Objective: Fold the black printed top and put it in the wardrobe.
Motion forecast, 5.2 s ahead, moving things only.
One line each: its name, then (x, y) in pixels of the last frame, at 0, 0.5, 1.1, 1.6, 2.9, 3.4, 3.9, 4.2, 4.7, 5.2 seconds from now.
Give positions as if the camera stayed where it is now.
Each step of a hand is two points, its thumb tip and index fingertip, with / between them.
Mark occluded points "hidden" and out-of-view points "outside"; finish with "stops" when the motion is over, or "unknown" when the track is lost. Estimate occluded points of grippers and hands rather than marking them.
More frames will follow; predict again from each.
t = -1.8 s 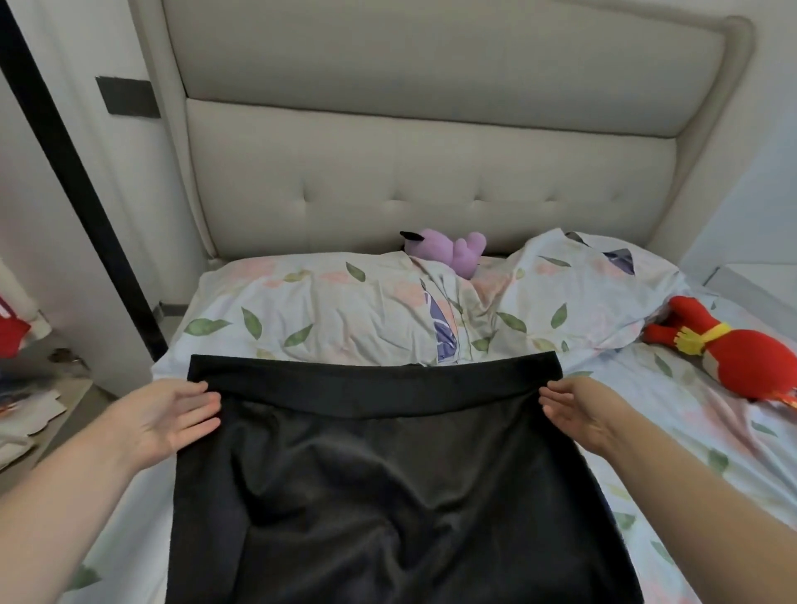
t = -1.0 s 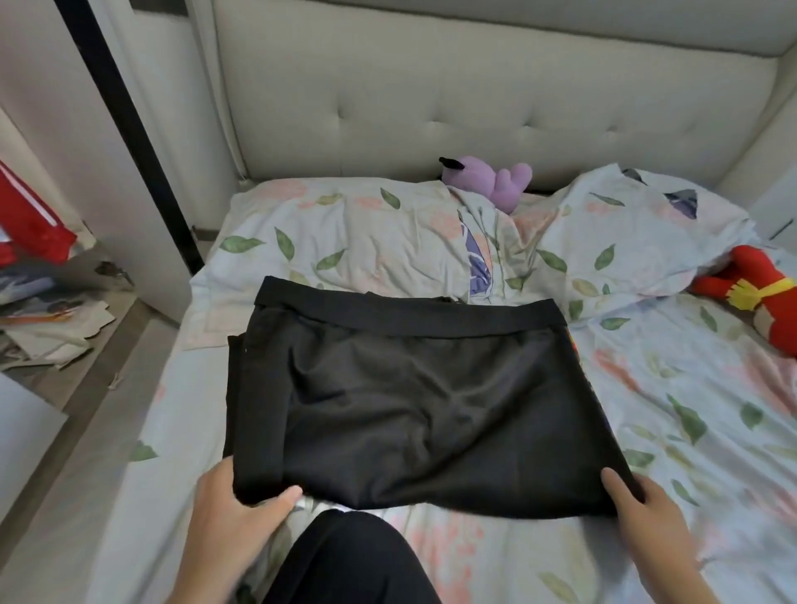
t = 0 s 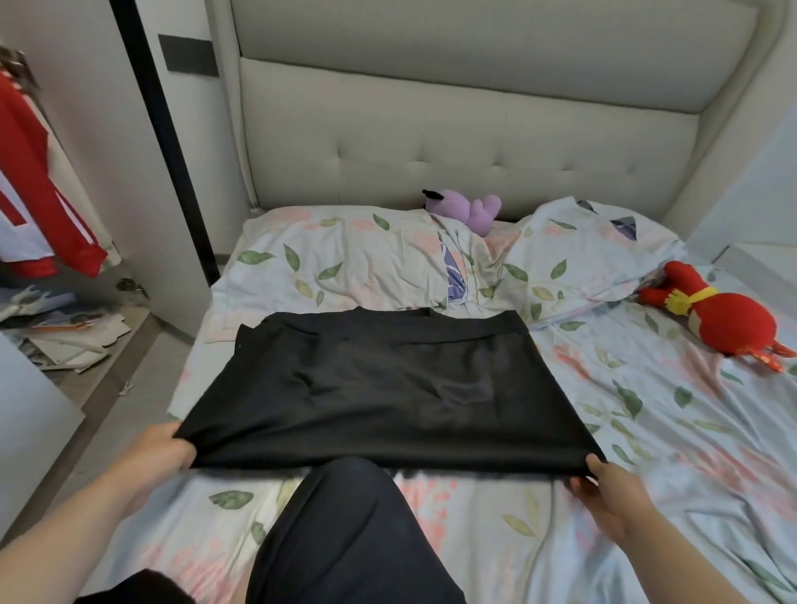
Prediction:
black printed top: (389, 395) (387, 403) (384, 404) (384, 408) (384, 398) (374, 395) (377, 350) (363, 315) (362, 362) (365, 381)
left hand: (194, 468)/(185, 459) (253, 372)/(248, 390) (243, 353)/(241, 356) (258, 316)/(252, 329) (326, 386)/(305, 350) (277, 512)/(277, 446) (245, 372)/(254, 368) (193, 266)/(210, 265) (241, 285)/(252, 289) (274, 399)/(262, 372)
right hand: (587, 463)/(584, 464) (551, 404)/(553, 422) (539, 389)/(540, 400) (508, 324)/(516, 330) (461, 376)/(477, 351) (453, 468)/(461, 407) (478, 390)/(469, 388) (509, 292)/(496, 290) (456, 298)/(449, 292) (466, 389)/(469, 376)

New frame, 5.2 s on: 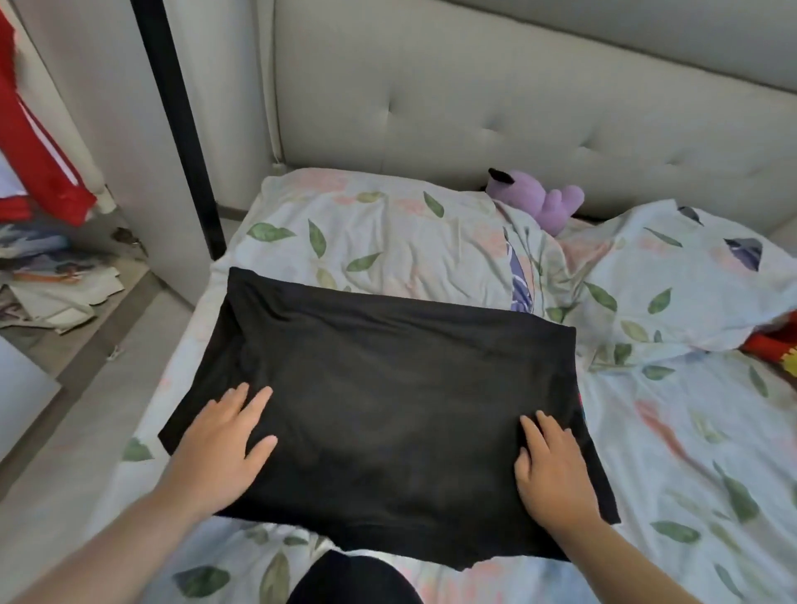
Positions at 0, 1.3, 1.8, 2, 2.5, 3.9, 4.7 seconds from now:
black printed top: (392, 421) (399, 420) (402, 417) (392, 415) (324, 391) (285, 397) (306, 412)
left hand: (273, 434)/(262, 391) (359, 487)/(332, 442) (486, 413)/(457, 379) (456, 392)/(448, 388) (297, 326)/(327, 337) (293, 341)/(292, 285) (302, 313)/(291, 281)
right hand: (523, 452)/(525, 429) (563, 440)/(557, 448) (585, 425)/(560, 412) (543, 393)/(519, 377) (277, 402)/(269, 335) (308, 379)/(338, 341) (331, 323)/(352, 295)

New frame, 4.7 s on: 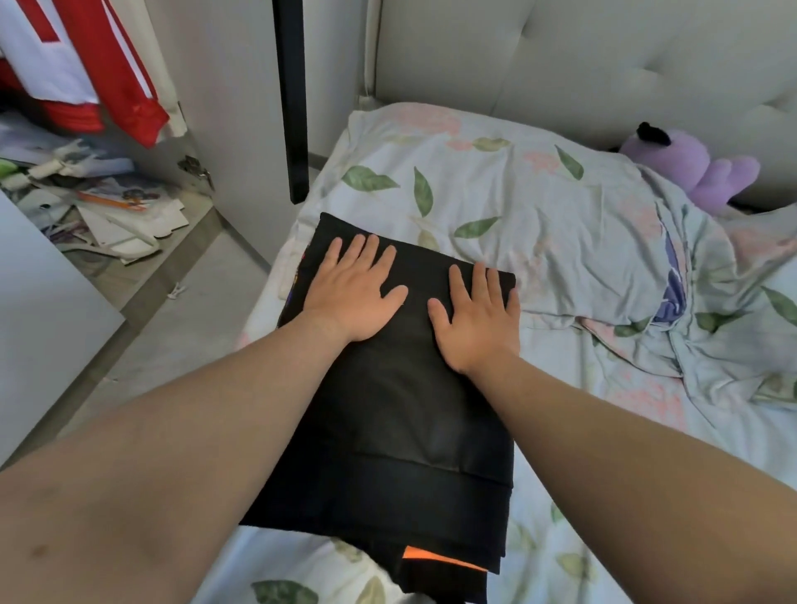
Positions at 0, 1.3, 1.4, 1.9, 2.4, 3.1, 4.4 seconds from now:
black printed top: (392, 399) (391, 404) (390, 393) (384, 389) (378, 523) outside outside
left hand: (401, 282)/(388, 240) (296, 448)/(288, 445) (280, 417)/(273, 434) (299, 439)/(290, 428) (220, 553)/(246, 527) (316, 506)/(369, 516) outside/(248, 530)
right hand: (434, 299)/(458, 267) (433, 492)/(476, 431) (430, 493)/(483, 429) (457, 481)/(462, 482) outside/(555, 515) (500, 561)/(453, 549) outside

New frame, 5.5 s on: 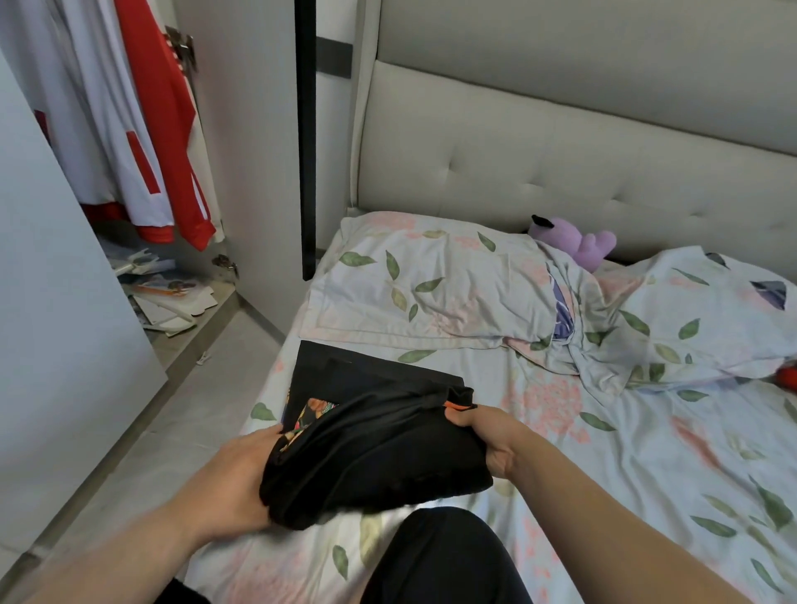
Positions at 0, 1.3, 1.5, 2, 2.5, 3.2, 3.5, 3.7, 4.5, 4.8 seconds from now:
black printed top: (374, 436) (377, 398) (377, 397) (381, 390) (384, 394) (383, 385) (378, 393) (384, 394) (381, 386) (375, 390)
left hand: (302, 497)/(296, 473) (325, 376)/(300, 376) (367, 381)/(361, 352) (379, 381)/(370, 350) (375, 374)/(366, 349) (367, 375)/(339, 346) (337, 376)/(295, 358) (340, 374)/(298, 359) (338, 374)/(298, 360) (332, 377)/(297, 360)
right hand: (444, 423)/(435, 418) (396, 380)/(411, 363) (394, 379)/(410, 365) (393, 377)/(405, 349) (412, 384)/(421, 359) (413, 379)/(428, 364) (411, 378)/(427, 362) (439, 390)/(459, 373) (425, 392)/(418, 356) (374, 383)/(395, 366)

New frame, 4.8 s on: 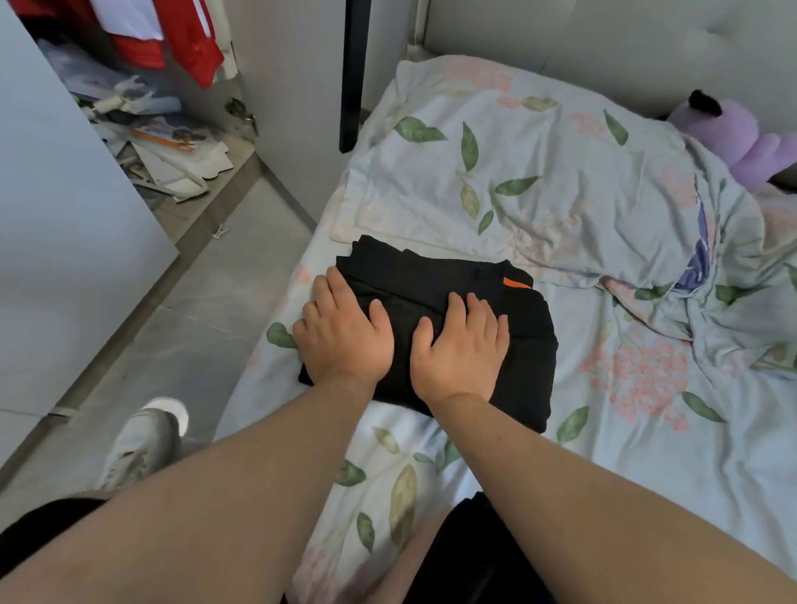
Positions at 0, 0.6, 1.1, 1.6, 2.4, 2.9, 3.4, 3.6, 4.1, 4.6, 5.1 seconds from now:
black printed top: (430, 334) (428, 329) (429, 326) (426, 330) (423, 348) (324, 420) (315, 501) (299, 489) (262, 347) (281, 226) outside
left hand: (371, 303)/(327, 271) (395, 323)/(340, 277) (395, 295)/(353, 255) (399, 298)/(358, 257) (306, 322)/(306, 331) (285, 408)/(296, 392) (210, 498)/(258, 431) (215, 495)/(244, 419) (248, 327)/(199, 300) (250, 219)/(230, 208) unknown
right hand: (427, 321)/(455, 298) (426, 314)/(449, 295) (473, 320)/(500, 293) (481, 324)/(522, 306) (510, 372)/(496, 377) (423, 502)/(413, 566) (456, 427)/(383, 442) (416, 442)/(361, 438) (250, 327)/(299, 291) (311, 222)/(323, 210) outside

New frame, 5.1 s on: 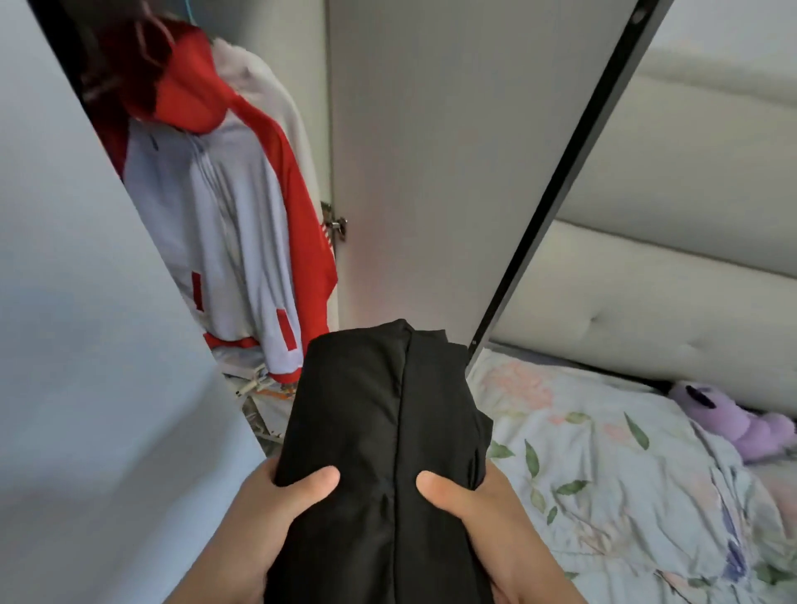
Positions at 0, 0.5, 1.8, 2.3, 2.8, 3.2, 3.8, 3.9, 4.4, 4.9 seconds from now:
black printed top: (384, 467) (289, 198) hidden outside outside outside hidden hidden outside outside
left hand: (346, 490)/(334, 458) (32, 25)/(232, 132) unknown
right hand: (417, 498)/(418, 448) (373, 189)/(437, 157) unknown

